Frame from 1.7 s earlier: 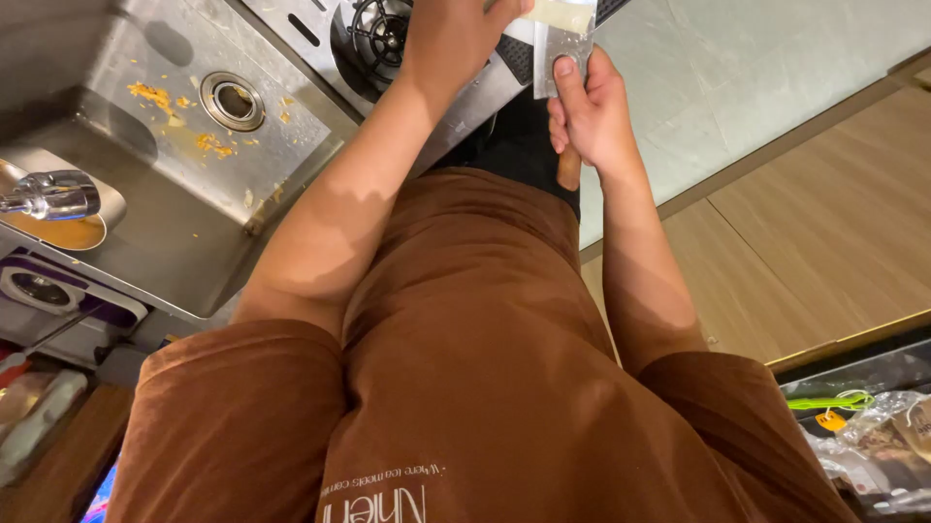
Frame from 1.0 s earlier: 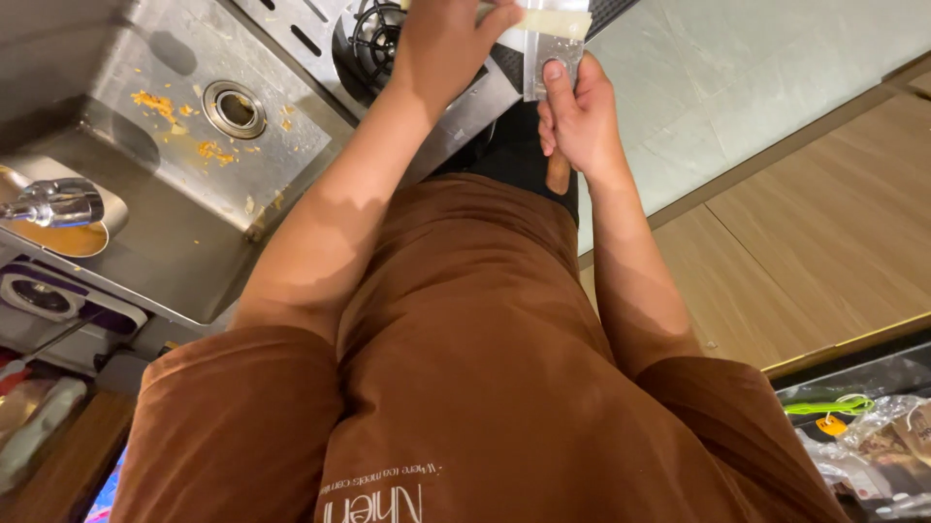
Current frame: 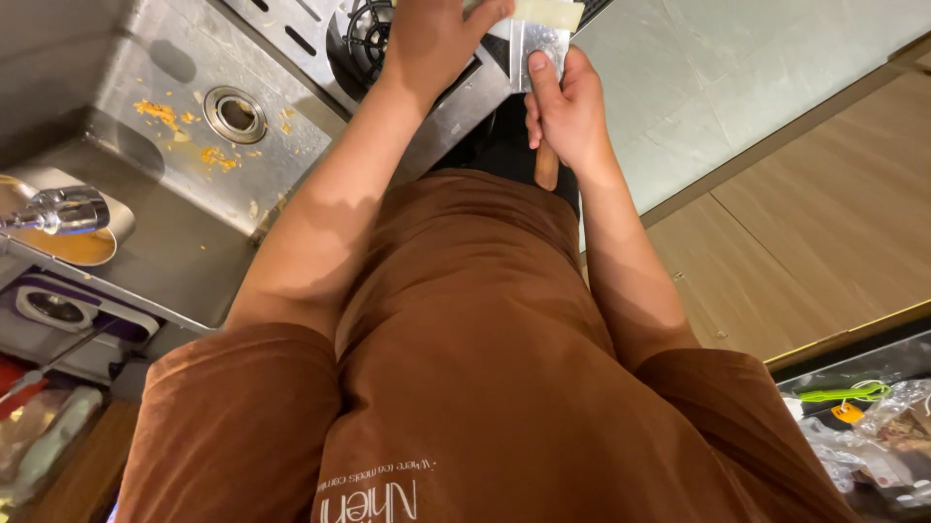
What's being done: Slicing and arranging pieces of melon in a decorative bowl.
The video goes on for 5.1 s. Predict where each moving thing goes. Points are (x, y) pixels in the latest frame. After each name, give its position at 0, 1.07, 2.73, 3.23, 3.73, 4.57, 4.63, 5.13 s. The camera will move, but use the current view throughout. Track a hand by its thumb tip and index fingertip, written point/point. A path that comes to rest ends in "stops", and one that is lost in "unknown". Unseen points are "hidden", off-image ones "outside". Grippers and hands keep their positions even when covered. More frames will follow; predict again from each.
cleaver with wooden handle: (541, 58) (550, 52) (558, 48) (555, 42) (570, 59) (577, 45) (576, 39) (564, 41)
long pale melon strip: hidden (556, 8) hidden hidden outside outside outside outside
right hand: (535, 58)/(533, 69) (543, 64)/(539, 74) (556, 61)/(549, 76) (554, 54)/(547, 74) (556, 59)/(547, 66) (561, 56)/(554, 64) stops

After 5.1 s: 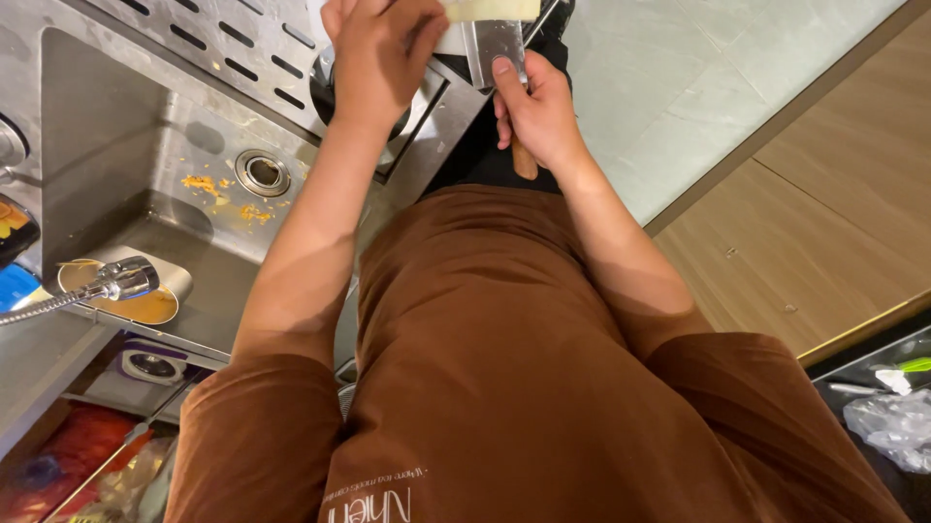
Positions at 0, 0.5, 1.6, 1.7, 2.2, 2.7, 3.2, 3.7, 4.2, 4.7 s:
right hand: (501, 64)/(493, 77) (507, 57)/(508, 76) (511, 55)/(508, 75) (509, 56)/(506, 76) (505, 64)/(506, 84) (506, 74)/(501, 90) stops

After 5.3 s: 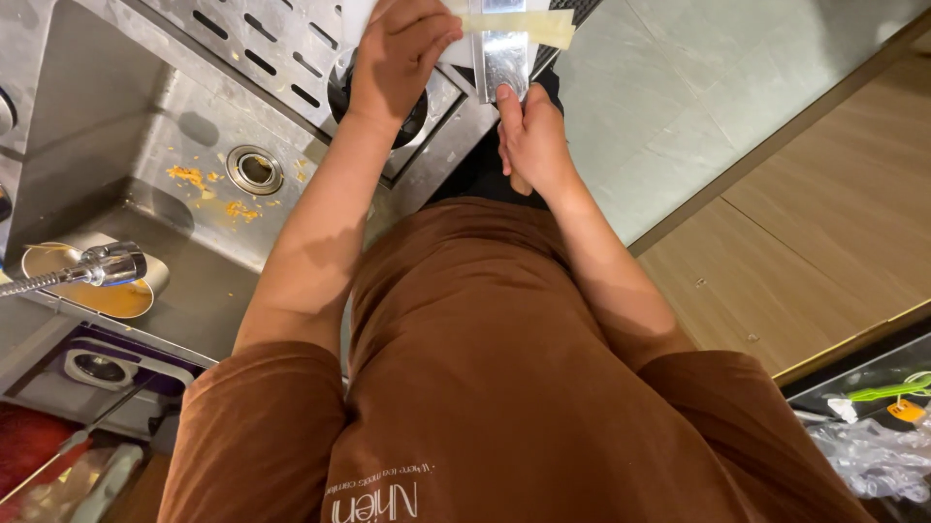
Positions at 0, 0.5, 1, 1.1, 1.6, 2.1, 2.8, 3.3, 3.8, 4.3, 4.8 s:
cleaver with wooden handle: (503, 61) (500, 61) (504, 78) (494, 73) (494, 68) (496, 74) (496, 76) (495, 68) (519, 43) (511, 48) (506, 45)
long pale melon strip: (515, 23) (518, 25) (538, 28) (538, 28) (532, 31) (533, 41) (536, 47) (540, 38) outside (555, 4) (555, 1)
thin curled melon slice: hidden hidden hidden (526, 6) (461, 28) (462, 28) (466, 26) (471, 22) (483, 1) stops
left hand: (457, 32)/(454, 28) (476, 34)/(468, 21) (526, 24)/(526, 4) (518, 15)/(511, 11) (437, 40)/(436, 26) (436, 43)/(436, 30) (442, 41)/(447, 27) (445, 40)/(450, 27) (454, 22)/(449, 13) (451, 37)/(460, 6) (452, 35)/(463, 8)
right hand: (501, 92)/(512, 117) (499, 93)/(508, 116) (492, 96)/(499, 113) (493, 94)/(496, 110) (504, 93)/(498, 109) (508, 125)/(502, 119) (502, 124)/(499, 135) (499, 118)/(494, 130) (536, 84)/(527, 101) (526, 91)/(518, 109) (520, 90)/(512, 108)

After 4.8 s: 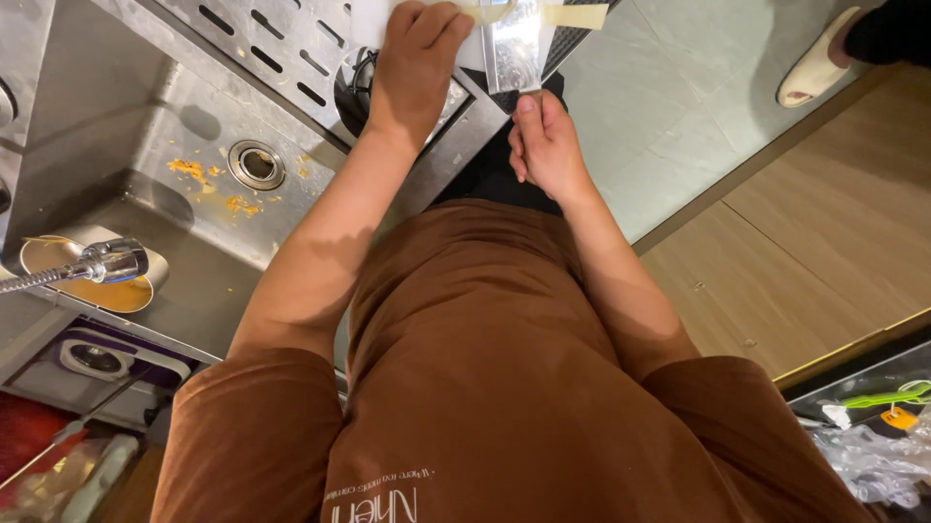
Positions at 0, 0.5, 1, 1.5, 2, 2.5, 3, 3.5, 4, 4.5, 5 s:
cleaver with wooden handle: (514, 55) (515, 52) (506, 63) (504, 61) (500, 65) (503, 68) (510, 56) (508, 63) (501, 58) (510, 75) (492, 44)
long pale melon strip: (564, 16) (569, 5) (557, 32) (559, 22) (558, 31) (556, 48) (560, 19) (560, 42) (558, 45) (565, 20) (565, 20)
left hand: (460, 46)/(472, 19) (455, 35)/(457, 21) (453, 34)/(459, 22) (449, 37)/(454, 23) (456, 34)/(458, 25) (457, 30)/(461, 23) (456, 31)/(457, 38) (462, 26)/(461, 21) (464, 24)/(465, 21) (522, 25)/outside (429, 11)/outside
right hand: (526, 101)/(518, 117) (523, 101)/(516, 116) (516, 114)/(510, 129) (516, 116)/(506, 129) (505, 125)/(498, 139) (503, 131)/(497, 145) (529, 108)/(516, 126) (518, 114)/(510, 134) (506, 111)/(499, 130) (504, 109)/(498, 127) (509, 104)/(499, 124)

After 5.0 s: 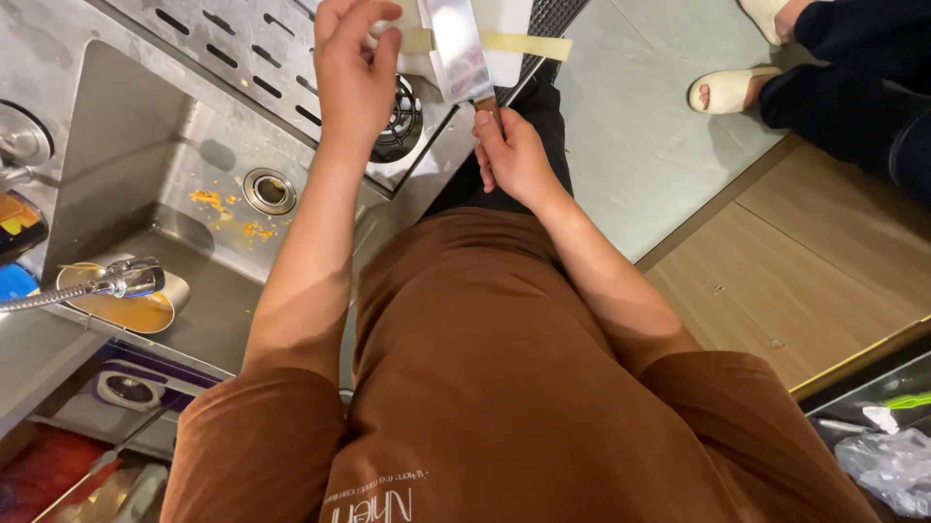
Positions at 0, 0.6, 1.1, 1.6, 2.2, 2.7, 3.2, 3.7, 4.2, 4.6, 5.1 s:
cleaver with wooden handle: (461, 61) (481, 77) (443, 3) (476, 80) (480, 95) (469, 100) (465, 99) (448, 72) stops
thin curled melon slice: hidden outside (549, 4) (520, 29) (523, 15) outside (515, 0) (439, 13) (422, 33) (434, 31) (443, 26)
left hand: (394, 36)/(401, 18) (490, 48)/(468, 37) (537, 25)/(527, 27) (494, 35)/(479, 12) (490, 33)/(481, 28) (492, 27)/(488, 21) (490, 32)/(486, 25) (424, 17)/(410, 38) (379, 35)/(379, 29) (395, 30)/(389, 43) (402, 29)/(398, 38)
right hand: (482, 116)/(476, 136) (484, 116)/(479, 132) (480, 121)/(476, 129) (483, 116)/(477, 134) (476, 112)/(473, 132) (475, 137)/(473, 159) (459, 125)/(460, 152) (468, 120)/(464, 145) stops

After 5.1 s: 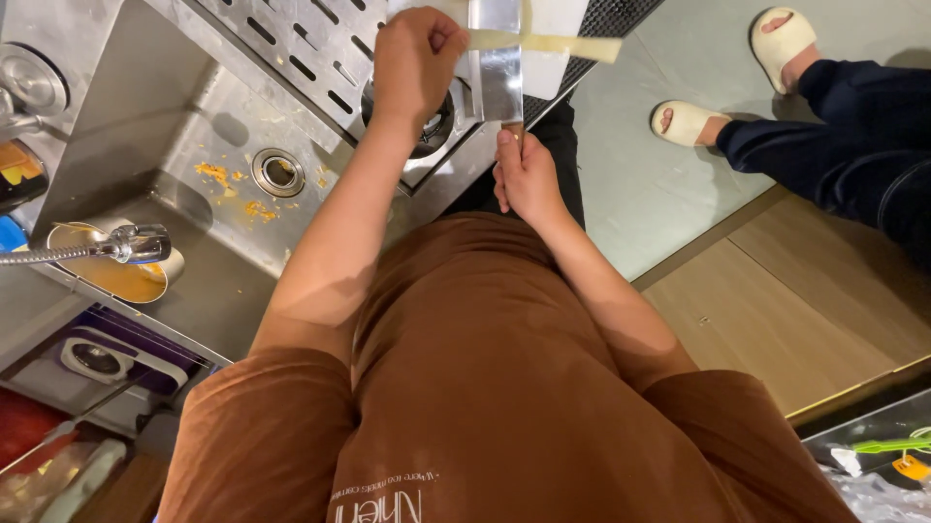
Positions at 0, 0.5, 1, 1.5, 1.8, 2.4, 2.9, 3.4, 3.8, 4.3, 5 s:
cleaver with wooden handle: (498, 80) (498, 80) (512, 104) (509, 105) (509, 108) outside outside (480, 1) (496, 64) (513, 62) (508, 3)
thin curled melon slice: (499, 39) (508, 44) (530, 15) (540, 4) outside outside outside outside outside outside outside
left hand: (459, 37)/(454, 45) (464, 41)/(455, 44) (534, 53)/(521, 20) (533, 39)/(526, 41) (537, 41)/(530, 40) (529, 29)/(524, 34) (528, 25)/(522, 24) (525, 44)/(525, 24) (462, 23)/(449, 5) (488, 39)/(494, 29) (513, 75)/(524, 56)
right hand: (504, 136)/(500, 157) (504, 135)/(502, 155) (502, 131)/(496, 145) (499, 134)/(494, 150) (496, 127)/(491, 148) (484, 124)/(475, 158) (480, 122)/(475, 155) (492, 133)/(483, 153) (499, 117)/(491, 148) (503, 120)/(497, 139) (509, 109)/(501, 128)

